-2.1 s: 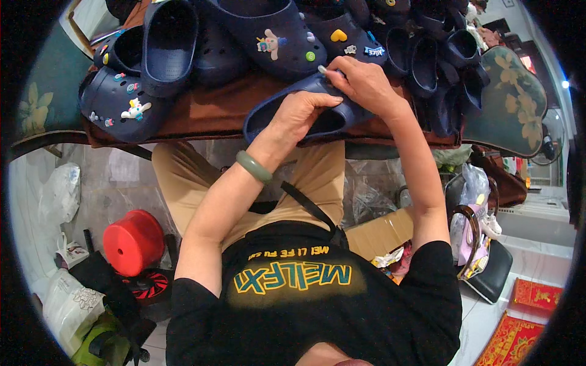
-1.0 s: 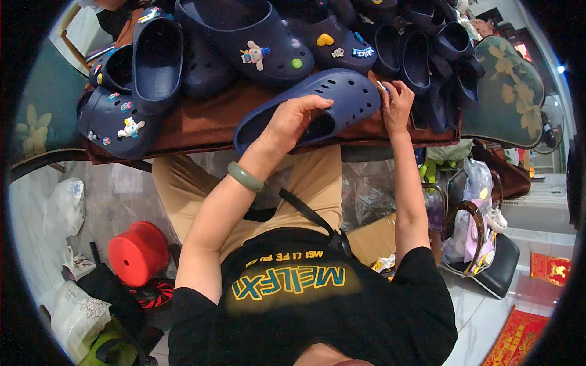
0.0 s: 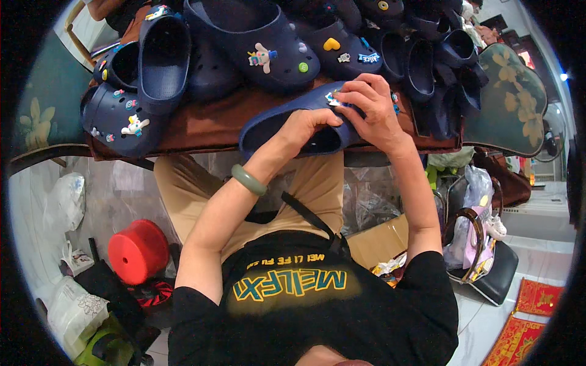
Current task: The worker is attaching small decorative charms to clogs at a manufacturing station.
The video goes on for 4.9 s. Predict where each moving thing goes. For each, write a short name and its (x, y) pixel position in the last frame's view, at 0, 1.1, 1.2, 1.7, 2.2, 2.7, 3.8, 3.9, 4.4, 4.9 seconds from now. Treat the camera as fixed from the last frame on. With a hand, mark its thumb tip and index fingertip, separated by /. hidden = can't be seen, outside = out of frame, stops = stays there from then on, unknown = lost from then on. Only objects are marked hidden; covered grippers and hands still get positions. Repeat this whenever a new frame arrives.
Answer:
navy clog with bunny charm: (307, 121) (309, 122) (310, 124) (316, 123) (318, 115) (316, 109) (313, 118) (312, 119) (308, 119) (313, 120)
white bunny charm: (333, 99) (332, 104) (333, 106) (349, 119) (346, 111) (341, 106) (330, 90) (330, 90) (333, 96) (334, 97)
small blue charm: hidden hidden hidden hidden hidden (406, 113) (370, 104) (373, 107) (357, 100) (358, 100)
left hand: (334, 117)/(340, 120) (332, 121)/(338, 112) (334, 122)/(340, 112) (347, 130)/(350, 114) (342, 115)/(344, 107) (353, 139)/(354, 114) (338, 89)/(347, 98) (338, 94)/(346, 99) (338, 110)/(344, 113) (337, 112)/(346, 119)
right hand: (341, 107)/(339, 96) (352, 119)/(342, 110) (351, 123)/(341, 113) (353, 127)/(355, 89) (357, 109)/(354, 86) (355, 125)/(352, 110) (374, 110)/(377, 105) (377, 115)/(379, 108) (366, 107)/(365, 103) (361, 102)/(361, 98)

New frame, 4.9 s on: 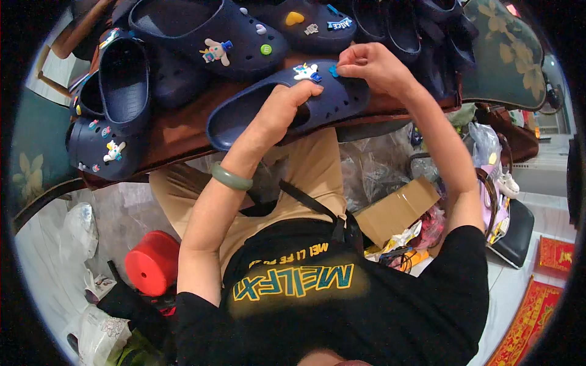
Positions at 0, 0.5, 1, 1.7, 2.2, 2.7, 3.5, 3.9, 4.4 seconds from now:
white bunny charm: (307, 72) (304, 70) (293, 56) stops
small blue charm: (334, 70) (331, 71) (323, 56) stops
pink and teal round charm: hidden hidden (375, 60) (332, 87) (330, 87) (329, 86) (326, 85) (332, 86) (332, 85)
round baseball charm: hidden hidden hidden (369, 57) (369, 57) (369, 57) (369, 57) (368, 56) (354, 70)
left hand: (312, 88)/(325, 94) (312, 84)/(321, 92) (304, 60)/(312, 64) (301, 60)/(309, 60) (321, 76)/(322, 79) (326, 89)/(324, 81) (325, 83)/(316, 82) (330, 85)/(330, 73) (329, 87)/(330, 78)
right hand: (339, 73)/(339, 68) (335, 71)/(328, 62) (372, 62)/(375, 56) (330, 95)/(335, 86) (331, 110)/(329, 90) (340, 103)/(330, 89) (340, 104)/(329, 88) (366, 57)/(371, 52) (364, 79)/(357, 67)

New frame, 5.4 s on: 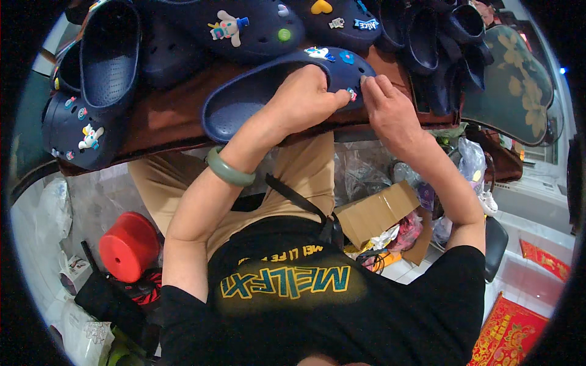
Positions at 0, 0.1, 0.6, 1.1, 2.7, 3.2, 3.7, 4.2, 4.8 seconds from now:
navy clog with bunny charm: (288, 94) (290, 93) (297, 93) (299, 94) (334, 112) (365, 117) hidden hidden outside
white bunny charm: (319, 53) (321, 54) (327, 54) (332, 58) (331, 96) (369, 98) hidden hidden hidden
small blue charm: (347, 58) (347, 58) (353, 58) (356, 61) (370, 87) (394, 84) hidden hidden hidden
pink and teal round charm: (352, 94) (354, 95) (361, 97) (364, 103) (365, 130) (402, 115) hidden hidden hidden
round baseball charm: (363, 80) (364, 79) (373, 87) (378, 93) (407, 118) (423, 100) hidden hidden hidden
left hand: (342, 98)/(341, 89) (342, 99)/(341, 91) (349, 101)/(344, 92) (351, 111)/(344, 101) (375, 169)/(371, 149) (222, 162)/(222, 161) (217, 174)/(213, 173) (214, 171)/(209, 169) (209, 173)/(201, 172)
right hand: (376, 110)/(364, 81) (380, 111)/(366, 82) (382, 102)/(376, 84) (373, 96)/(375, 69) (282, 164)/(309, 135) (344, 171)/(360, 142) outside unknown

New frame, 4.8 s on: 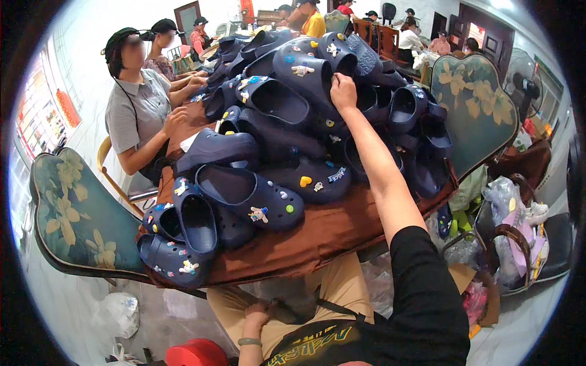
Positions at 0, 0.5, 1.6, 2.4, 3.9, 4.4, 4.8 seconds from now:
navy clog with bunny charm: (307, 78) (339, 154) stops
white bunny charm: (302, 70) (322, 114) stops
small blue charm: (289, 59) (317, 95) stops
navy clog with Alice charm: (339, 55) (337, 54) (416, 107) (329, 244) (317, 240) stops
Alice lettering charm: hidden hidden (433, 93) (353, 235) (343, 243) stops
small white mouse charm: (333, 49) (331, 49) hidden (357, 226) (353, 232) stops
small blue flower charm: hidden hidden (417, 80) (339, 209) (343, 210) stops
left hand: (273, 305)/(267, 306) (266, 311)/(262, 311) (274, 308)/(269, 308) (311, 236)/(311, 227) (344, 242)/(347, 230) (343, 238)/(348, 226) (343, 235)/(347, 226)
right hand: (334, 78)/(333, 75) (331, 58)/(328, 60) (424, 111)/(433, 110) (360, 257)/(368, 238) (362, 209)/(358, 202) (352, 208)/(346, 203) (352, 202)/(349, 200)

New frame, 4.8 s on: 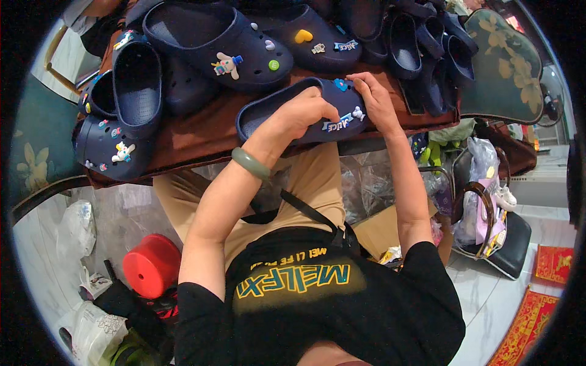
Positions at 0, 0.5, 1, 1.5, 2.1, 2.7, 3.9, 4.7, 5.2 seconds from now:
Alice lettering charm: (337, 124) (335, 125) (338, 126) (338, 124) (335, 112) (334, 113) (374, 86) (346, 106) (341, 118)
small white mouse charm: (358, 113) (358, 115) (358, 117) (359, 114) (354, 101) hidden hidden hidden hidden
small blue flower charm: (341, 85) (342, 86) hidden hidden hidden (370, 77) stops
small pale round charm: (350, 82) hidden hidden hidden hidden (366, 72) stops
left hand: (339, 117)/(345, 108) (337, 119)/(342, 105) (339, 119)/(344, 110) (342, 113)/(344, 107) (339, 93)/(345, 93) (340, 93)/(340, 92) (337, 93)/(337, 98) (325, 72)/(330, 102) (340, 87)/(334, 108)
right hand: (354, 81)/(348, 77) (348, 69)/(345, 75) (339, 81)/(332, 79) (365, 61)/(364, 64) (349, 108)/(345, 91) (374, 82)/(371, 81) (374, 96)/(374, 89) (355, 108)/(356, 101) (344, 120)/(353, 111)

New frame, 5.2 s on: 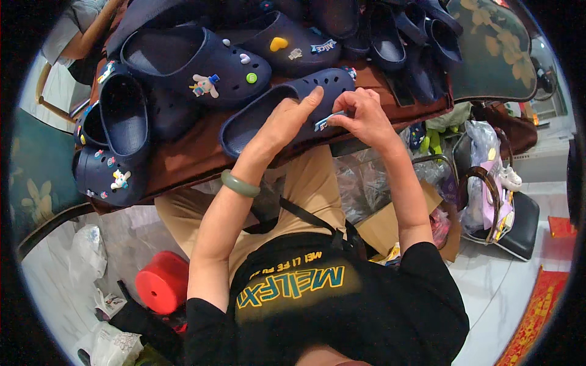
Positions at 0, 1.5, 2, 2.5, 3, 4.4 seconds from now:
navy clog with Alice charm: (288, 112) (281, 115) stops
small white mouse charm: hidden (312, 87) (300, 83) stops
small blue flower charm: (353, 74) hidden hidden (358, 75) hidden (321, 85)
left hand: (320, 90)/(319, 111) (310, 133)/(308, 119) (311, 131)/(299, 129) (310, 132)/(309, 117) (311, 133)/(309, 113) (312, 131)/(299, 130)
right hand: (330, 122)/(339, 112) (321, 88)/(318, 72) (312, 94)/(302, 80) (360, 69)/(359, 64) (345, 74)/(348, 67) (328, 89)/(326, 83)

